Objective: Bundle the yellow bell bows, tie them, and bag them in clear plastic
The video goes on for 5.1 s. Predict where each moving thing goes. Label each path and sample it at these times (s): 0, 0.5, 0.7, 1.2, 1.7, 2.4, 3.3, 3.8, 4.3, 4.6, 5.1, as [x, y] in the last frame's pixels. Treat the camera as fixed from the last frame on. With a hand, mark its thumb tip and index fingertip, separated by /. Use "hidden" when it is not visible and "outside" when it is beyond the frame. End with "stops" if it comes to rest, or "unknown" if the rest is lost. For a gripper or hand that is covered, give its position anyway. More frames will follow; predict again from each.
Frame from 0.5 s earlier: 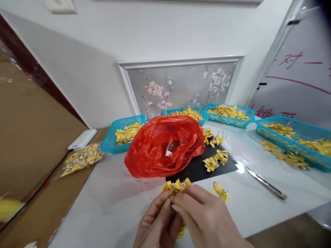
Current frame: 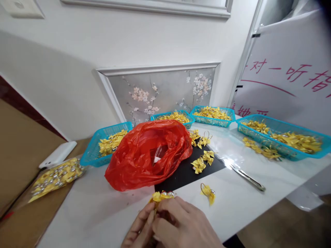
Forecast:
bundle of yellow bell bows: [161, 201] [160, 215] [164, 219] [160, 223] [161, 219] [158, 223] [157, 244] [155, 221] [159, 223] [153, 222] [160, 225]
yellow bell bow: [209, 194] [208, 194] [199, 192] [161, 201] hidden hidden hidden hidden hidden hidden hidden
small cluster of yellow bell bows: [199, 165] [199, 165] [199, 165] [199, 165] [199, 165] [199, 165] [199, 165] [198, 169] [180, 205] [186, 202] [173, 219]
right hand: [158, 218]/[159, 222] [207, 193]/[206, 193] [198, 187]/[198, 192] [165, 227]/[157, 223] [163, 234]/[166, 237] [162, 243]/[154, 241] [170, 231]/outside [202, 163]/[202, 158] [178, 190]/[175, 184] [184, 191]/[178, 190] [174, 203]/[156, 207]

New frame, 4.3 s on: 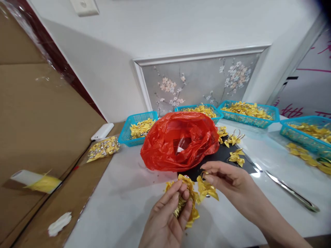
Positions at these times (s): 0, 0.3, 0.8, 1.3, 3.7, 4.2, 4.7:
bundle of yellow bell bows: [185, 198] [179, 196] [186, 200] [182, 195] [216, 200] hidden hidden
small cluster of yellow bell bows: [207, 189] [210, 188] [203, 198] hidden hidden hidden hidden
yellow bell bow: [239, 161] [239, 161] [239, 161] [239, 161] [239, 161] [237, 151] [233, 156]
left hand: [180, 193]/[179, 182] [173, 193]/[173, 180] [180, 192]/[181, 182] [184, 195]/[184, 184] unknown
right hand: [206, 176]/[201, 170] [209, 179]/[202, 177] [203, 186]/[186, 184] [186, 211]/[168, 191] [215, 227]/[219, 235] [252, 160]/[242, 163] [237, 151]/[237, 159]

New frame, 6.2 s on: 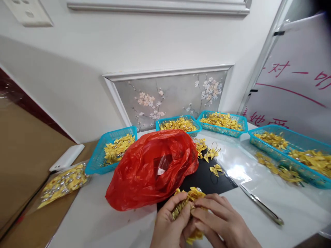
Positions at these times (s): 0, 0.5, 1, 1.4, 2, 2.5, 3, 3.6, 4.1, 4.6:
bundle of yellow bell bows: [190, 209] [192, 218] [197, 217] [197, 217] [188, 210] [179, 205] [187, 205] [186, 201] [187, 206] [189, 208]
yellow bell bow: [216, 169] [216, 169] [216, 169] [216, 178] [193, 190] hidden hidden hidden hidden hidden
yellow bell bow: [208, 156] [208, 156] [208, 156] [208, 156] [208, 156] [208, 156] [207, 159] [191, 188] hidden hidden
left hand: [194, 204]/[188, 196] [197, 208]/[191, 200] [189, 208]/[183, 199] [187, 207]/[186, 201] [189, 201]/[184, 195] [175, 197]/[170, 192] [182, 201]/[176, 195] [186, 202]/[185, 194] [192, 209]/[184, 195] [185, 202]/[178, 194]
right hand: [198, 220]/[191, 213] [204, 211]/[198, 216] [215, 189]/[208, 183] [211, 169]/[213, 177] [198, 213]/[188, 205] [199, 196]/[187, 194] [209, 156]/[209, 160] [195, 212]/[184, 202] [191, 220]/[181, 207] [224, 152]/[219, 149]

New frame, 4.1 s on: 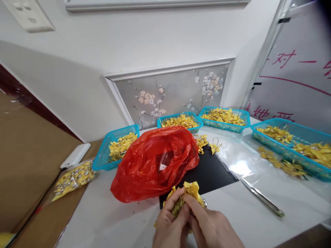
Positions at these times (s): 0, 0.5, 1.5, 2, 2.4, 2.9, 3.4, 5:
bundle of yellow bell bows: [186, 198] [188, 199] [187, 195] [188, 199] [189, 198] [193, 204] [186, 205] [194, 193]
yellow bell bow: [213, 148] [213, 148] [192, 184] hidden hidden hidden hidden hidden
yellow bell bow: [217, 147] [217, 147] [217, 147] [217, 147] [213, 145] [195, 187] hidden hidden
yellow bell bow: hidden hidden hidden hidden hidden [201, 142] [201, 142] [218, 144]
left hand: [191, 200]/[184, 188] [184, 194]/[178, 187] [186, 195]/[183, 188] [185, 195]/[180, 188] [183, 193]/[177, 188] [189, 196]/[183, 192] [187, 203]/[184, 196] [190, 191]/[183, 188]
right hand: [191, 210]/[182, 199] [224, 146]/[219, 144] [191, 205]/[182, 201] [202, 177]/[191, 173] [218, 139]/[214, 142] [208, 187]/[197, 192] [197, 217]/[181, 206] [215, 138]/[218, 144]

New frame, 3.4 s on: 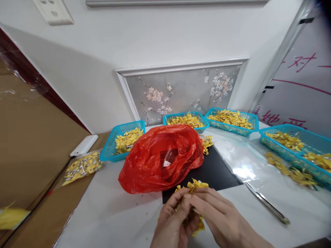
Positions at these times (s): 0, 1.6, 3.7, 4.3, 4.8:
bundle of yellow bell bows: [191, 200] [198, 189] [199, 193] [193, 192] [201, 202]
yellow bell bow: [208, 141] [224, 144] hidden hidden hidden
yellow bell bow: hidden [206, 136] [216, 145] [218, 175] [214, 202]
left hand: [192, 198]/[188, 191] [194, 187]/[187, 184] [195, 191]/[187, 188] [189, 189]/[181, 186] [198, 192]/[193, 191]
right hand: [201, 211]/[186, 199] [222, 138]/[225, 144] [219, 141]/[220, 145] [223, 168]/[218, 177] [199, 190]/[187, 198]

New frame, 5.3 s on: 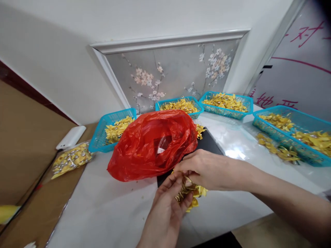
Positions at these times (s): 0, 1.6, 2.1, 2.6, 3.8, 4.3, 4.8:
bundle of yellow bell bows: [189, 191] [185, 179] [188, 176] [191, 173] [187, 178] [185, 174] [192, 176]
yellow bell bow: [201, 128] [201, 128] [200, 125] [205, 126] [192, 165] hidden hidden
yellow bell bow: hidden hidden hidden [198, 131] [198, 131] [198, 128] [206, 154]
left hand: [184, 176]/[183, 173] [174, 179]/[172, 170] unknown
right hand: [191, 175]/[180, 184] [219, 179]/[211, 181] [200, 120]/[200, 120] [204, 119]/[207, 126] [196, 184]/[190, 188] [195, 133]/[197, 136] [204, 153]/[205, 159]

